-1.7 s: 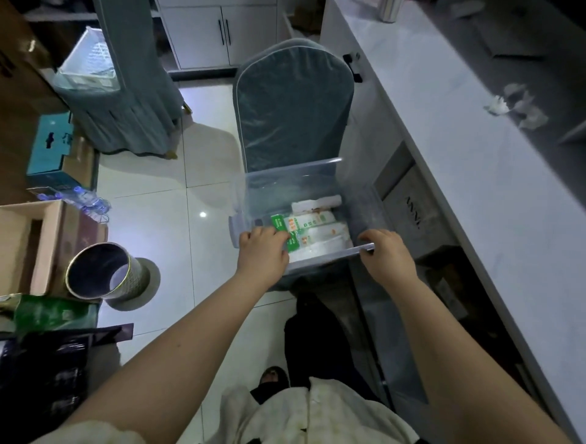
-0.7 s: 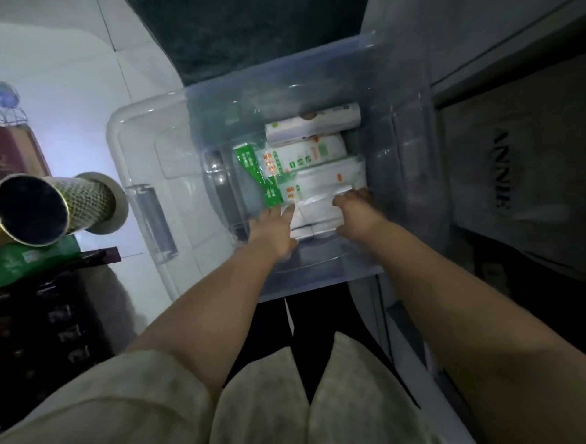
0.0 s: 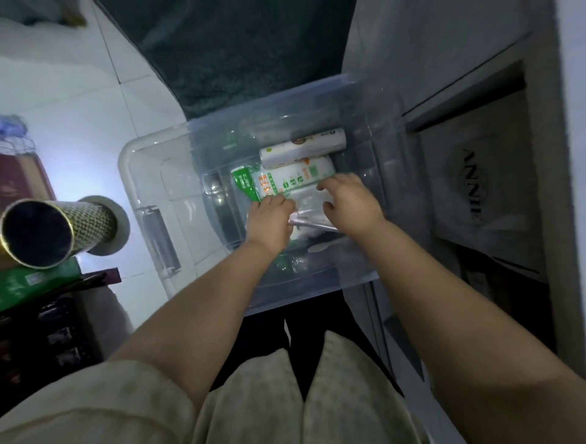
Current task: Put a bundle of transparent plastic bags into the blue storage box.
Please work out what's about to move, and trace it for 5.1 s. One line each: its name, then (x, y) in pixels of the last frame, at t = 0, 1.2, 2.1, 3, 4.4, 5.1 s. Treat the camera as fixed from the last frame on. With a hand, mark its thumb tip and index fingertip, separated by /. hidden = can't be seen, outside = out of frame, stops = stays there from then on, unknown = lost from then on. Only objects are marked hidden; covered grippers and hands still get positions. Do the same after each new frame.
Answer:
bundle of transparent plastic bags: (309, 209) hidden hidden outside outside outside

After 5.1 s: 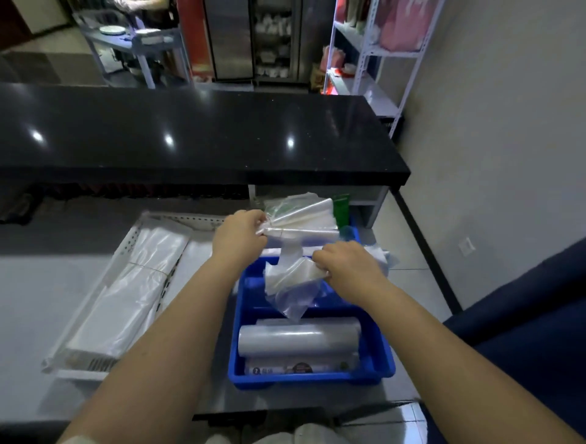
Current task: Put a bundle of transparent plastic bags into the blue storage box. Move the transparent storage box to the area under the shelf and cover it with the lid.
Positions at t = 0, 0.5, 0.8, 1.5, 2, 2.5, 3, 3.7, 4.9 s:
bundle of transparent plastic bags: (300, 220) (328, 259) (319, 272) (331, 271) hidden hidden hidden hidden hidden
crumpled clear plastic bags: (307, 276) (353, 292) (348, 292) (284, 288) (307, 278) stops
left hand: (263, 235)/(265, 219) (294, 272)/(298, 256) (294, 288)/(299, 278) (253, 250)/(258, 232) (203, 298)/(205, 279) outside unknown
right hand: (330, 273)/(322, 269) (380, 300)/(373, 292) (373, 298)/(368, 290) (306, 286)/(301, 283) (246, 284)/(232, 270) outside unknown

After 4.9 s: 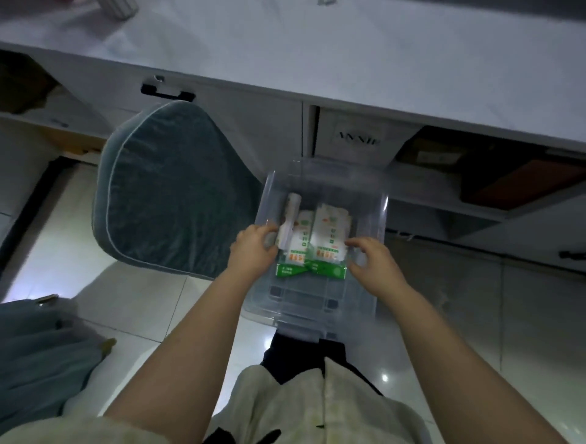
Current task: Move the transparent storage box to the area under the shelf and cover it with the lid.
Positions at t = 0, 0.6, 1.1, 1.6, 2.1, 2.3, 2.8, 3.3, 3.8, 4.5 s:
transparent storage box: (316, 249) (319, 249) (434, 289) outside outside outside outside outside outside outside
left hand: (274, 245)/(275, 229) (254, 238)/(257, 235) (373, 248)/(393, 230) outside outside outside outside outside outside outside
right hand: (349, 265)/(345, 245) (375, 274)/(375, 266) (527, 389)/(530, 374) outside outside outside unknown

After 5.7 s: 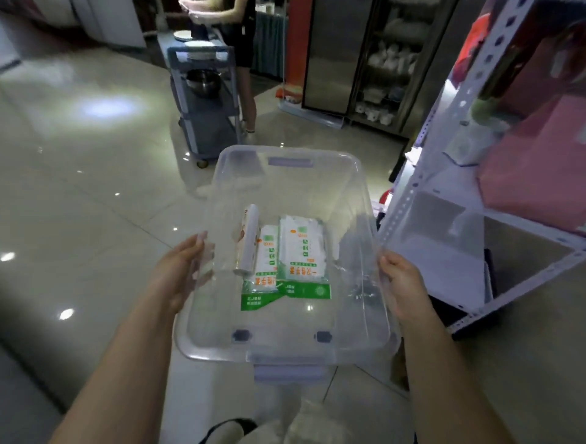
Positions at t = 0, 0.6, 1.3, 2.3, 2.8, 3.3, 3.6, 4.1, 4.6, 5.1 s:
transparent storage box: (288, 258) (273, 151) (324, 83) (359, 145) (357, 165) (360, 179) (372, 190) (376, 199) (385, 200) (393, 181)
left hand: (204, 241)/(211, 233) (223, 129)/(222, 120) (293, 58)/(297, 52) (358, 102)/(365, 104) (362, 122)/(371, 125) (370, 140)/(376, 144) (385, 153)/(390, 151) (385, 159)/(390, 162) (380, 157)/(383, 158) (389, 146)/(394, 149)
right hand: (377, 257)/(365, 250) (323, 138)/(322, 134) (360, 76)/(360, 73) (357, 125)/(353, 124) (350, 146)/(353, 147) (352, 157)/(355, 160) (369, 175)/(368, 174) (354, 175)/(355, 175) (367, 174)/(369, 181) (371, 155)/(374, 157)

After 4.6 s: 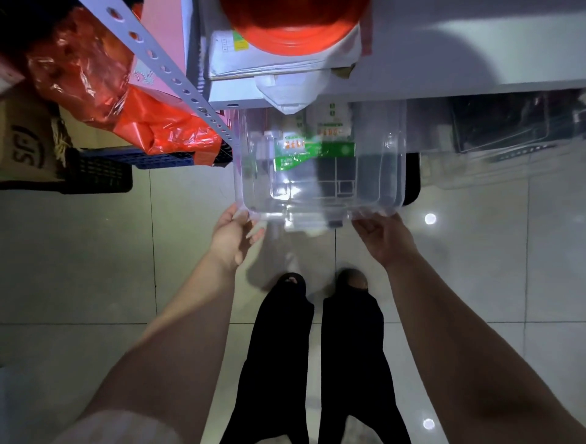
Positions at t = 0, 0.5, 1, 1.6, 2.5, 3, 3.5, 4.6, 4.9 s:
transparent storage box: (319, 157) (321, 145) (383, 163) stops
transparent box lid: (504, 139) (504, 139) (504, 139) (504, 139) (460, 137) (431, 164) (461, 182) (331, 154) (320, 147)
left hand: (246, 216)/(246, 203) (293, 191)/(288, 170) outside outside (500, 150)/(511, 120) unknown
right hand: (366, 217)/(372, 202) (419, 226)/(423, 212) outside (569, 222)/(564, 219) (436, 178)/(437, 176) (458, 205)/(473, 195) (493, 247)/(496, 228) (402, 186)/(407, 159) (389, 171)/(393, 157)

